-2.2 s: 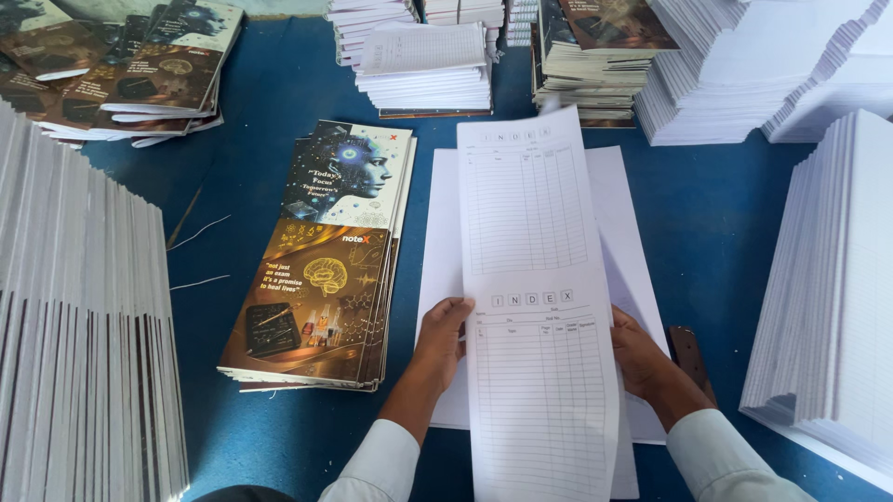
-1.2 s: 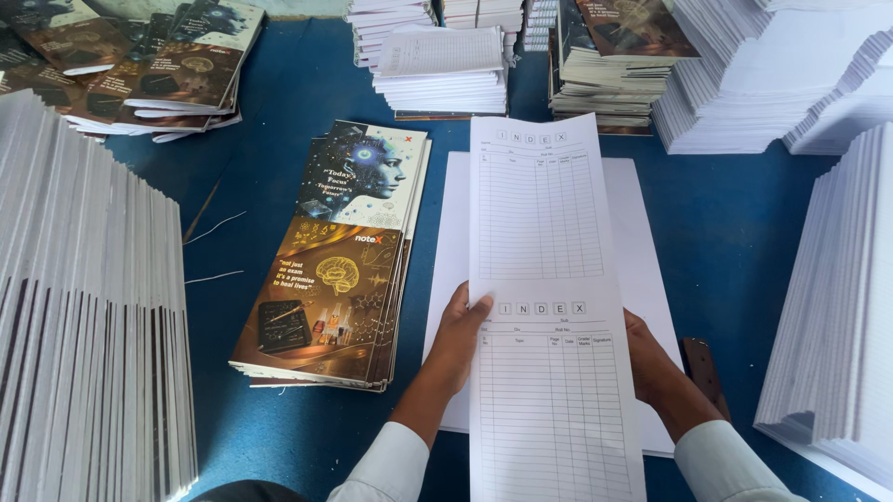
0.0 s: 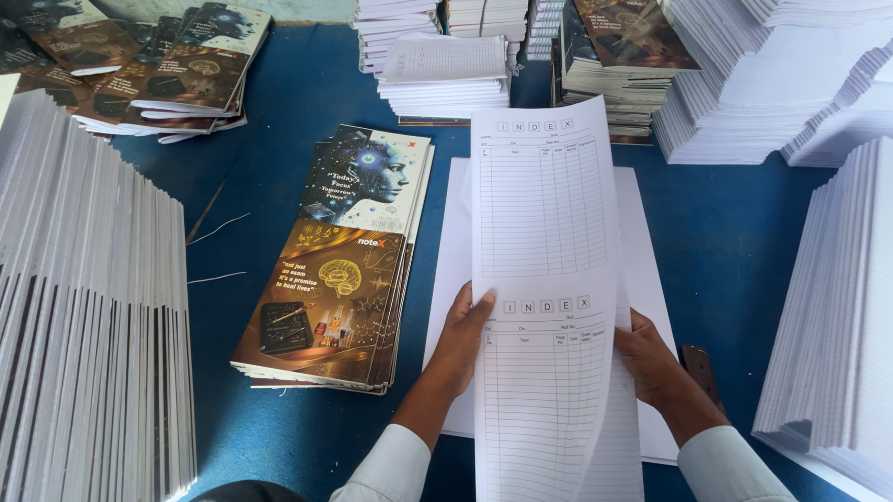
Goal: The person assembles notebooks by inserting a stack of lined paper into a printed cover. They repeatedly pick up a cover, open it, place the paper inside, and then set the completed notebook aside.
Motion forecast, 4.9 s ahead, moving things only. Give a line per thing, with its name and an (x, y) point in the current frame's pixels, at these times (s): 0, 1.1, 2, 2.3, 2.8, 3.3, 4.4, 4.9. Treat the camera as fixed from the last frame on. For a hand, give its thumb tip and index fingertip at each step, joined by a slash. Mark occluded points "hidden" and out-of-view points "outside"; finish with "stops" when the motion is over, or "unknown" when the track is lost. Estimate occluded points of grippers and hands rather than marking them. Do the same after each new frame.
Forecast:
lined paper bundle with index page: (550, 310) (546, 308) (552, 315) (550, 311) (557, 306) (567, 338) stops
left hand: (494, 293)/(490, 280) (505, 296)/(512, 298) (508, 301)/(515, 301) (503, 299)/(512, 297) (505, 298)/(511, 295) (503, 353)/(497, 341) (509, 361)/(492, 331) (517, 382)/(516, 381)
right hand: (590, 321)/(582, 317) (582, 318)/(571, 314) (641, 274)/(586, 279) (591, 300)/(590, 285) (606, 287)/(600, 274) (610, 317)/(609, 309) (597, 355)/(603, 354) (595, 354)/(602, 361)

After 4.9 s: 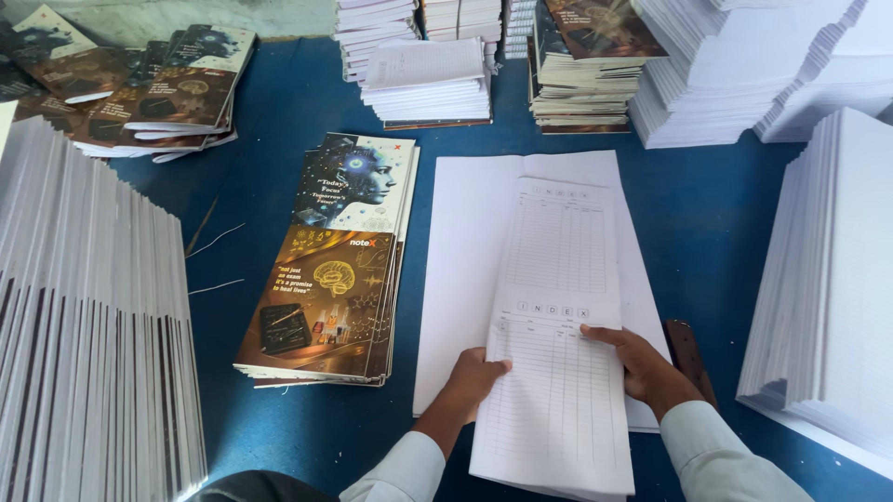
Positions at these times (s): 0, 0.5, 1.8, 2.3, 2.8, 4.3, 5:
lined paper bundle with index page: (555, 322) (558, 321) (561, 320) (561, 318) (560, 312) (601, 313) (595, 286)
printed noteX notebook cover: (335, 250) (335, 250) (335, 256) (354, 258) (405, 260) (515, 315) (522, 293)
left hand: (508, 362)/(508, 362) (509, 362)/(506, 364) (387, 340)/(351, 309) (385, 303)/(381, 306) (445, 307)/(438, 311) (469, 331)/(439, 321) (444, 302)/(459, 299)
right hand: (581, 330)/(590, 338) (580, 344)/(588, 344) (587, 332)/(591, 327) (586, 329)/(591, 325) (588, 326)/(590, 320) (586, 322)/(583, 316) (578, 317)/(567, 305)

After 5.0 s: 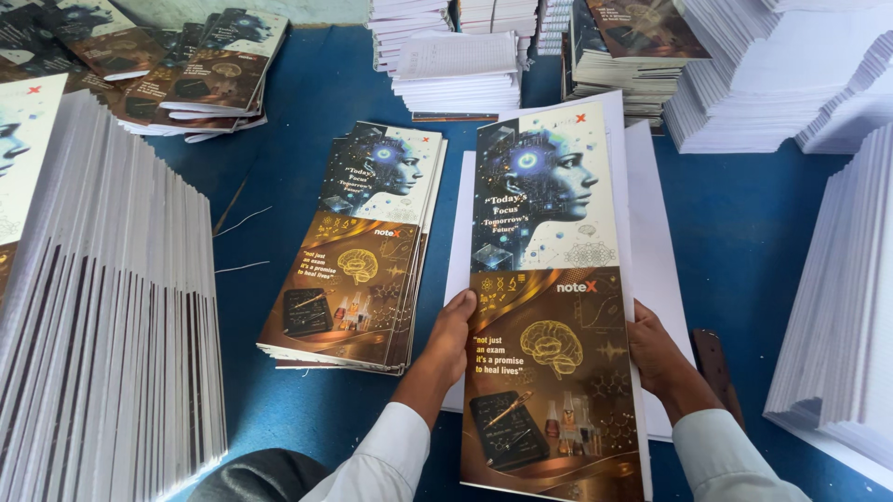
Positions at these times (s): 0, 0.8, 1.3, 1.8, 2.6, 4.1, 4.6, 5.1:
lined paper bundle with index page: (624, 286) (626, 295) (631, 336) hidden hidden hidden hidden hidden
printed noteX notebook cover: (548, 289) (546, 286) (548, 284) (547, 285) (540, 295) (535, 312) (528, 291) (392, 233)
left hand: (469, 293)/(483, 291) (467, 288)/(478, 288) (468, 289)/(481, 287) (471, 289)/(482, 288) (486, 306)/(489, 294) (499, 341)/(494, 316) (487, 330)/(487, 295) (350, 268)/(363, 230)
right hand: (603, 317)/(592, 304) (600, 325)/(587, 308) (595, 322)/(584, 308) (589, 330)/(582, 318) (590, 315)/(579, 315) (576, 331)/(573, 314) (607, 302)/(578, 313) (589, 300)/(562, 319)

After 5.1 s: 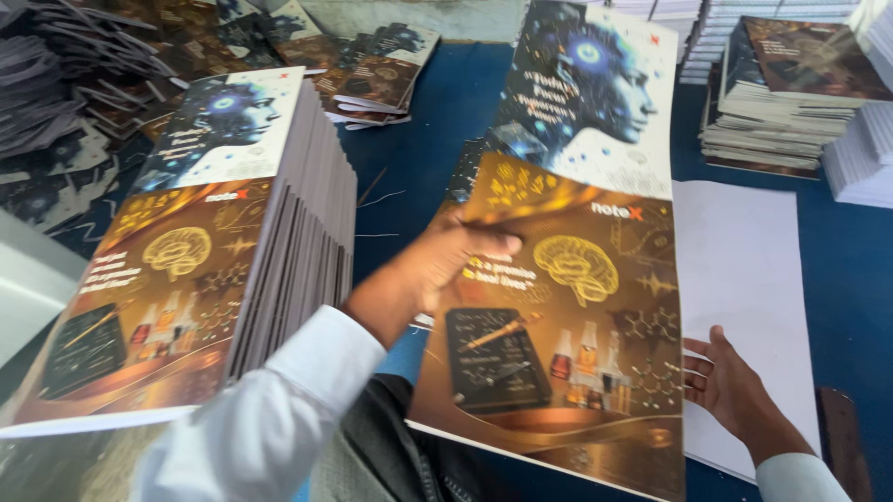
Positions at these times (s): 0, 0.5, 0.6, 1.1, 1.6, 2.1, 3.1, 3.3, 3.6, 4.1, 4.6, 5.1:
printed noteX notebook cover: (572, 216) (337, 145) (284, 140) (171, 178) (183, 220) (190, 219) (215, 202) stops
large white creased sheet: (733, 300) (733, 300) (733, 300) (733, 300) (733, 300) (733, 300) (733, 300) (733, 300) (733, 300) (733, 300) (712, 310) (719, 316)
left hand: (513, 245)/(522, 217) (267, 189)/(291, 155) (210, 181)/(237, 142) (111, 227)/(129, 202) (133, 247)/(140, 238) (143, 241)/(147, 236) (356, 202)/(348, 180) (484, 241)/(473, 222) (573, 307)/(561, 299) (559, 344)/(548, 339) (545, 349)/(545, 351) (575, 350)/(571, 349)
right hand: (718, 331)/(678, 347) (711, 329)/(675, 351) (711, 332)/(676, 355) (712, 343)/(682, 366) (709, 348)/(681, 369) (705, 351)/(681, 370) (683, 354)/(681, 361) (677, 363)/(679, 362) (665, 373)/(675, 362) (663, 383)/(675, 367) (652, 394)/(671, 372) (634, 382)/(650, 376)

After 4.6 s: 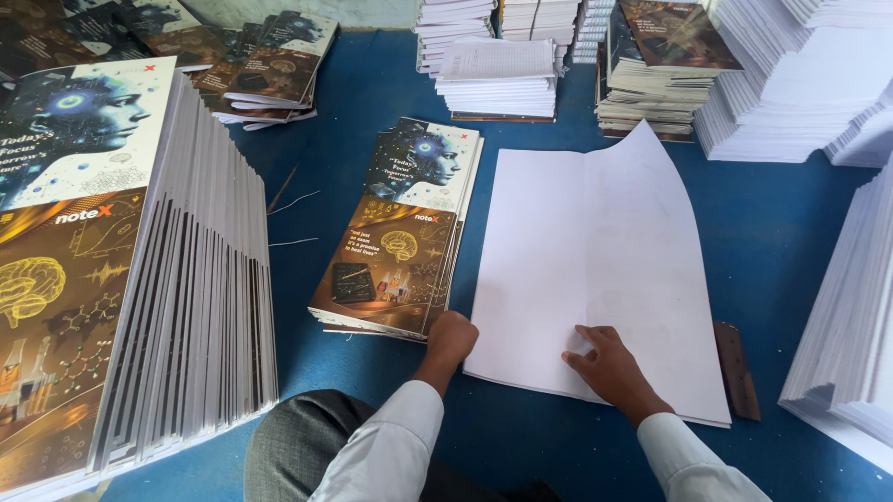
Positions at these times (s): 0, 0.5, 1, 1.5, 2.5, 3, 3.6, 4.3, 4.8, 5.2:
left hand: (467, 329)/(468, 331) (493, 325)/(490, 325) (496, 320)/(492, 321) (496, 317)/(492, 319) (507, 314)/(492, 318) (489, 316)/(485, 303) (494, 314)/(495, 295) stops
right hand: (566, 354)/(580, 330) (548, 346)/(563, 337) (511, 341)/(510, 346) (506, 355)/(509, 344) (524, 341)/(521, 348) (579, 322)/(588, 310) (677, 281)/(695, 265) (852, 328)/outside (884, 325)/outside (852, 328)/(892, 340)

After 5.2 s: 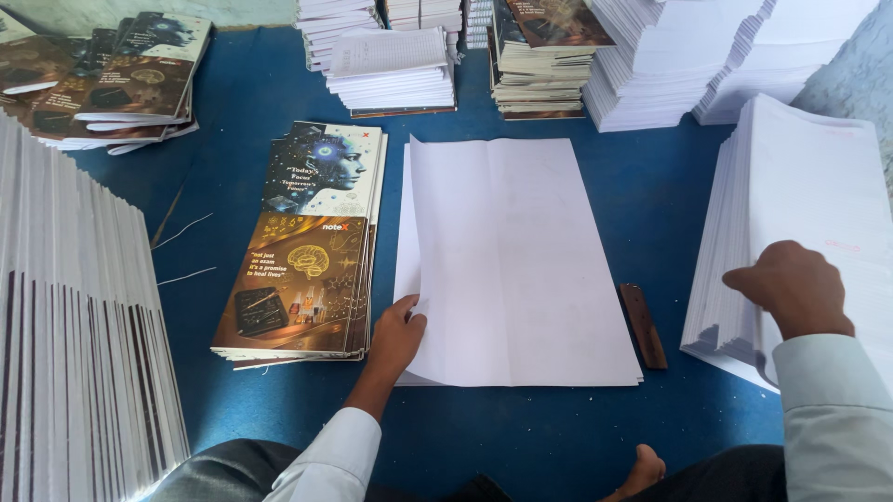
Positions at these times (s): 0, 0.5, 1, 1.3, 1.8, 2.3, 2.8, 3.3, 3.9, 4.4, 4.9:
large white creased sheet: (505, 257) (508, 256) (509, 255) (507, 253) (501, 261) (494, 261) (483, 258) (471, 261) (488, 267) stops
lined paper bundle with red mark: (823, 230) (813, 242) (788, 252) (781, 252) (768, 246) (751, 198) (587, 213) (549, 253) (561, 254) stops
left hand: (420, 317)/(418, 297) (420, 319)/(419, 298) (418, 315)/(415, 294) (415, 311)/(408, 292) (410, 307)/(403, 287) (415, 307)/(409, 286) (413, 307)/(409, 287) (414, 302)/(415, 286) (423, 305)/(430, 288) stops
right hand: (730, 280)/(761, 285) (778, 274)/(834, 292) (795, 270)/(809, 296) (800, 275)/(810, 296) (818, 267)/(827, 275) (787, 218)/(793, 207) (628, 226)/(624, 200) (589, 250)/(589, 232) (593, 251)/(598, 236) stops

